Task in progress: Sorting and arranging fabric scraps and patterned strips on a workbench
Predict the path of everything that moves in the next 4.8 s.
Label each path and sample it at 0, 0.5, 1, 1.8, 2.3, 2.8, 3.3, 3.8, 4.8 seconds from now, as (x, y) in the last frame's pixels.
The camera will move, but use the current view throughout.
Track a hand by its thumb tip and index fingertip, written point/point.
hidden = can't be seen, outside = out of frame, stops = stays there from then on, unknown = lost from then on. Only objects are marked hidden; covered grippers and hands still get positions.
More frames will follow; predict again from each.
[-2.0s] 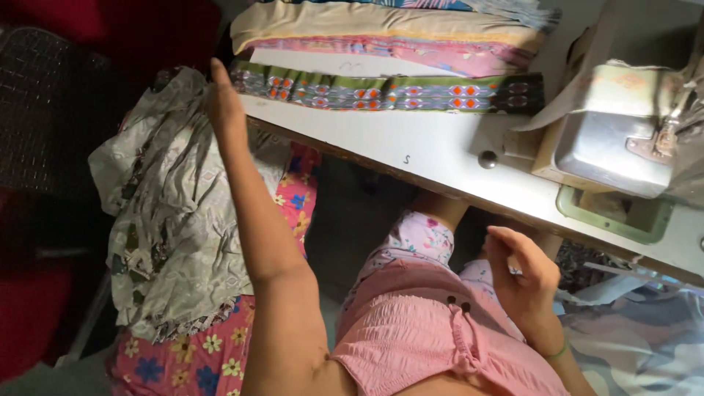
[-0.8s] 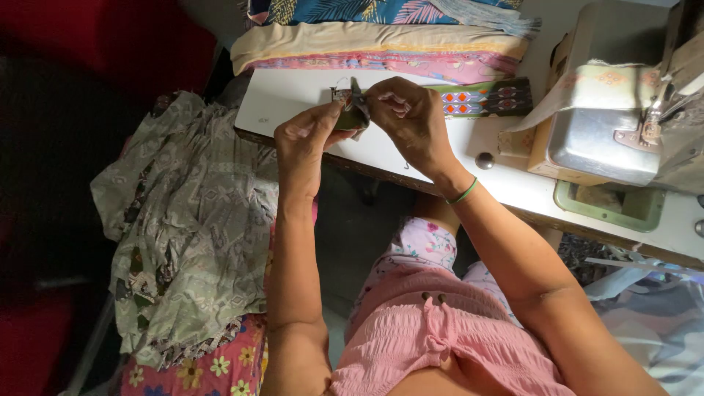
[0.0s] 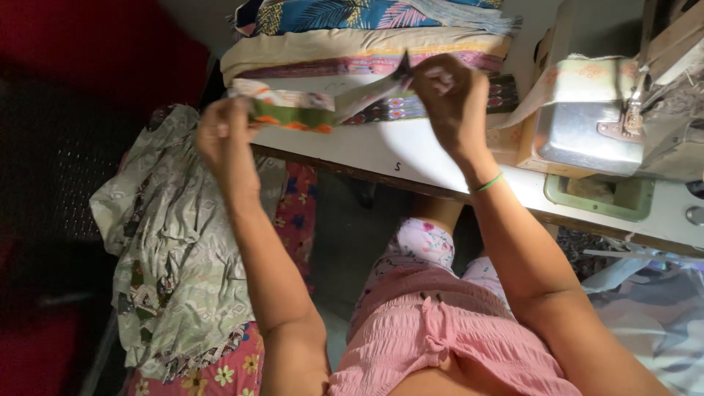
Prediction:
green and grey patterned fabric strip: (391, 101) (419, 104) (501, 62) (515, 206) (589, 188) (592, 196) (588, 205) (595, 216) (606, 210)
green strip with orange diamonds: (288, 113) (374, 107) stops
left hand: (242, 107)/(247, 105) (372, 95)/(356, 105) (516, 16)/(518, 12) (539, 181)/(540, 168) (564, 190)/(549, 168) (609, 213)/(591, 189) (593, 209)/(586, 189) (634, 212)/(631, 192) (633, 200)/(634, 165)
right hand: (410, 78)/(409, 78) (459, 76)/(458, 62) (498, 130)/(488, 92) (540, 191)/(538, 193) (610, 192)/(613, 190) (609, 200)/(614, 198) (628, 186)/(619, 190) (649, 180)/(629, 191) (652, 179)/(637, 193)

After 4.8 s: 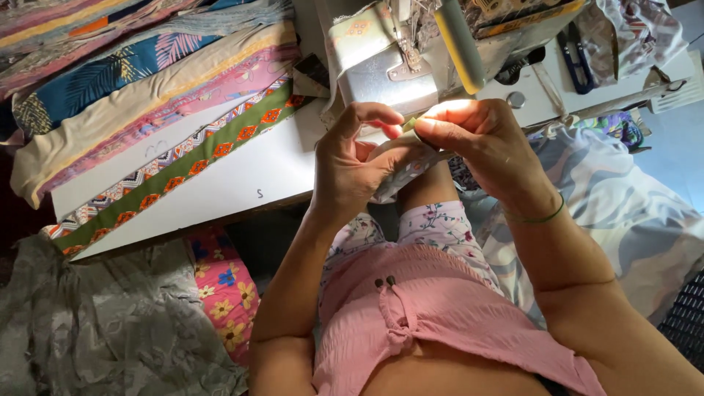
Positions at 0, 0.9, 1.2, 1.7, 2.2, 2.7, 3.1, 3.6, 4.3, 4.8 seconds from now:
green and grey patterned fabric strip: (407, 167) (411, 155) (414, 149) (405, 99) (413, 92) (416, 89) (418, 84) (386, 63) (346, 93) (346, 93)
green strip with orange diamonds: (181, 165) (181, 165) (181, 165) (181, 165) (181, 165) (181, 165) (181, 165) (181, 165) (177, 167) (192, 154)
left hand: (419, 149)/(398, 121) (420, 156)/(412, 147) (414, 148)/(408, 139) (393, 90)/(389, 83) (410, 94)/(410, 73) (416, 85)/(413, 66) (413, 88)/(413, 66) (363, 86)/(363, 47) (20, 248)/(41, 251) (84, 214)/(90, 213)
right hand: (422, 123)/(420, 141) (425, 137)/(431, 130) (428, 135)/(436, 129) (422, 79)/(433, 79) (440, 86)/(430, 80) (447, 79)/(443, 65) (442, 77)/(431, 66) (442, 90)/(419, 88) (279, 238)/(265, 237) (100, 231)/(108, 223)

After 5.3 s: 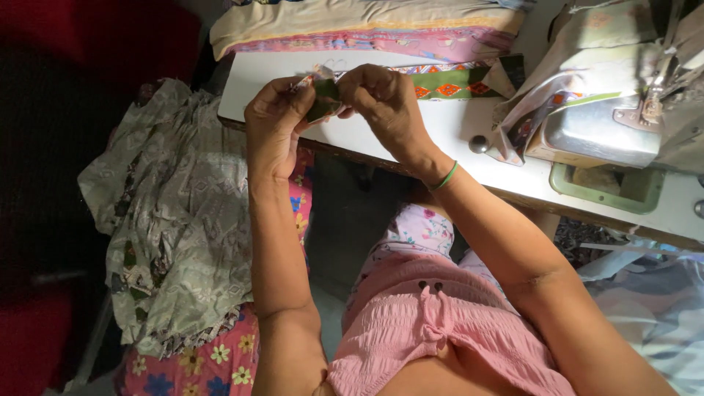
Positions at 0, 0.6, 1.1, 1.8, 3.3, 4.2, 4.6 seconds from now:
green strip with orange diamonds: (424, 84) (367, 82) (391, 74) (466, 49) (427, 123) (417, 115) (405, 109)
green and grey patterned fabric strip: hidden hidden hidden hidden (372, 92) (331, 78) (325, 87)
stack of green patterned fabric strips: (440, 84) (402, 85) stops
left hand: (310, 91)/(305, 86) (326, 92)/(327, 85) (305, 73)/(301, 67) (454, 34)/(474, 19) (426, 121)/(429, 118) (258, 23)/(258, 33) (299, 47)/(305, 49)
right hand: (345, 89)/(341, 97) (373, 74)/(370, 87) (458, 49)/(459, 61) (460, 52)/(466, 6) (445, 131)/(447, 116) (467, 125)/(481, 131) (479, 138)/(481, 128)

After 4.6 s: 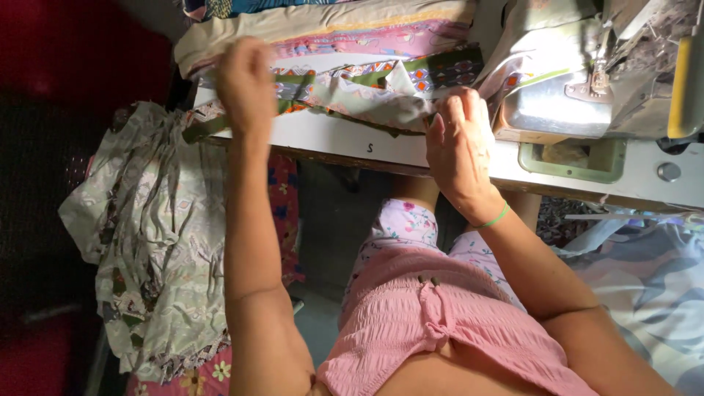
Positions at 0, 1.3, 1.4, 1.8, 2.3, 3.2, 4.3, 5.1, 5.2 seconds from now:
green strip with orange diamonds: (368, 101) (561, 108) (558, 107) (539, 165) (532, 167) (580, 179) (588, 183) (612, 155) (633, 136)
green and grey patterned fabric strip: (288, 88) (323, 101) stops
left hand: (255, 50)/(260, 52) (469, 21)/(470, 22) outside (451, 87)/(466, 51) (501, 152)/(502, 143) (558, 191)/(571, 176) (568, 169)/(566, 153) (577, 151)/(566, 139) (582, 128)/(581, 110)
right hand: (440, 121)/(440, 111) (462, 150)/(462, 112) (479, 167)/(463, 125) (495, 152)/(489, 159) (538, 188)/(542, 171) (567, 151)/(574, 154) (573, 178)/(588, 159) (627, 146)/(635, 148) (634, 131)/(643, 140)

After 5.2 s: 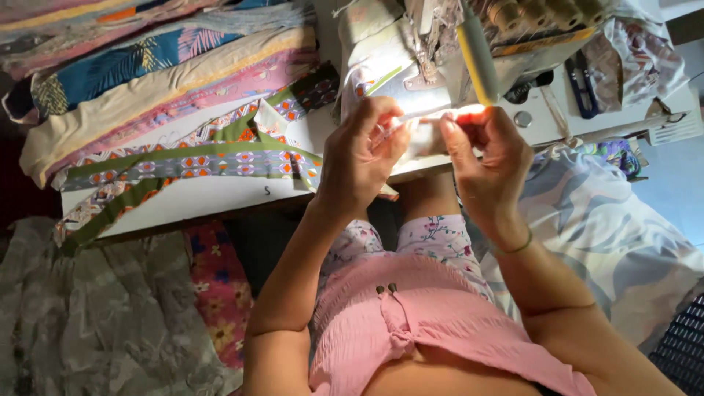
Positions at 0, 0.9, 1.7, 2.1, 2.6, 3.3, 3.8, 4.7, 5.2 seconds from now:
green strip with orange diamonds: (424, 137) (432, 95) (427, 85) (369, 75) (355, 93) stops
green and grey patterned fabric strip: (204, 163) (204, 163) (204, 163) (204, 163) (222, 155) (188, 166) (315, 185) (359, 187) (377, 188)
left hand: (408, 129)/(399, 114) (436, 102)/(436, 82) (424, 85)/(425, 61) (338, 88)/(322, 53) (15, 186)/(41, 209) outside (224, 189)/(213, 196) (321, 225)/(305, 220) (369, 201)/(362, 196)
right hand: (445, 119)/(456, 124) (463, 97)/(450, 87) (464, 68)/(447, 65) (423, 132)/(408, 125) (309, 206)/(298, 198) (308, 162)/(304, 161) (301, 180)/(309, 183) (381, 174)/(382, 156) (379, 199)/(375, 175)

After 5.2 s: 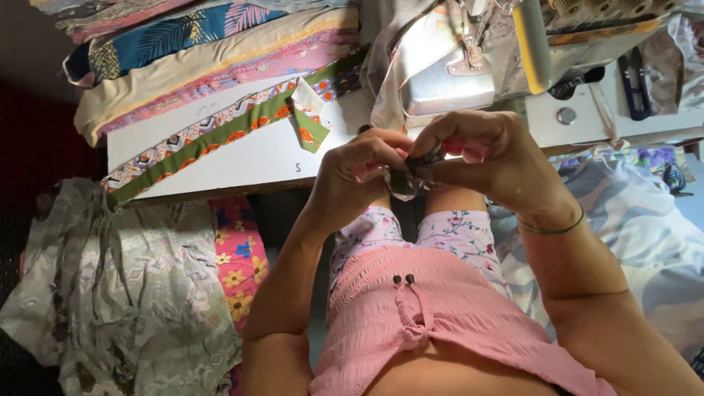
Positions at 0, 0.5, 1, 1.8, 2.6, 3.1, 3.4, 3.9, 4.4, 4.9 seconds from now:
green and grey patterned fabric strip: (407, 174) (414, 174) (420, 153) (432, 160) (435, 180) (432, 186) (445, 170) (457, 153) (463, 99) (470, 94)
left hand: (406, 178)/(401, 172) (406, 174)/(406, 167) (409, 175)/(406, 167) (427, 175)/(436, 163) (434, 165)/(437, 153) (427, 164)/(429, 151) (433, 173)/(427, 152) (436, 143)/(425, 130) (452, 76)/(457, 69) (483, 80)/(484, 64)
right hand: (418, 177)/(416, 152) (431, 162)/(437, 156) (443, 143)/(446, 141) (443, 132)/(437, 136) (440, 147)/(434, 170) (436, 170)/(445, 175) (449, 165)/(449, 167) (465, 139)/(473, 139) (491, 79)/(504, 76) (503, 80)/(501, 72)

